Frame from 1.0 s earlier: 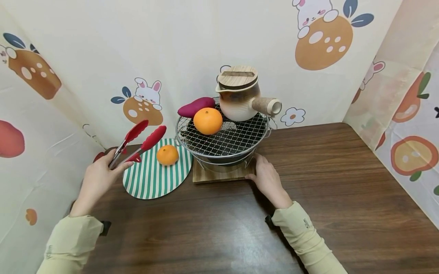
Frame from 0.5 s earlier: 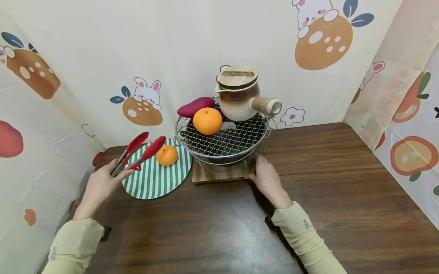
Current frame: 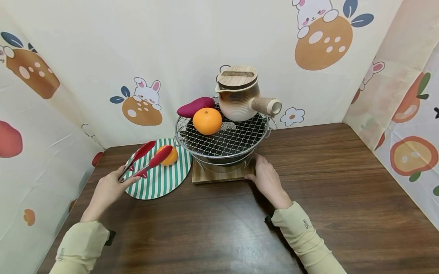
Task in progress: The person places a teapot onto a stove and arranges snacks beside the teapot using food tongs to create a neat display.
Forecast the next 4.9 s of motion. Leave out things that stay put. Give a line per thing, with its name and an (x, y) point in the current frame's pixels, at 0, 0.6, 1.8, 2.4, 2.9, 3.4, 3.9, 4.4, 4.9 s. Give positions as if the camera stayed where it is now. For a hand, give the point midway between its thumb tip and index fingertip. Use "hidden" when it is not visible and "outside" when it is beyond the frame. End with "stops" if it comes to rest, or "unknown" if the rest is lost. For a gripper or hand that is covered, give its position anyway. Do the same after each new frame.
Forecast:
red-tipped metal food tongs: (144, 163) (151, 169) (150, 168) (141, 161) (135, 157) (134, 152) (140, 149) (148, 145) (153, 143)
orange mandarin: (167, 155) (166, 155) (167, 155) (158, 144) (155, 137) (159, 129) (168, 128) (176, 127) (179, 125)
left hand: (129, 172) (136, 178) (137, 178) (127, 170) (120, 165) (119, 160) (124, 157) (134, 151) (139, 149)

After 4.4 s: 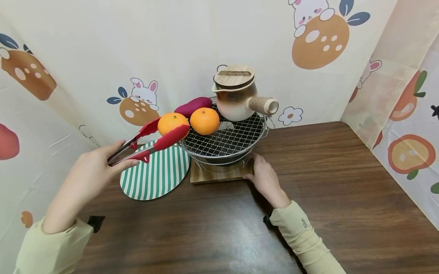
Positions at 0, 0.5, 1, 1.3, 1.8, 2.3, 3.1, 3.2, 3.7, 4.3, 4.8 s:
red-tipped metal food tongs: (145, 145) (150, 143) (149, 146) (148, 146) (150, 146) (144, 140) (115, 144) (113, 145) (107, 156) (104, 166) (105, 168)
left hand: (131, 152) (136, 149) (136, 152) (135, 153) (138, 152) (129, 148) (106, 158) (104, 162) (99, 170) (95, 183) (98, 186)

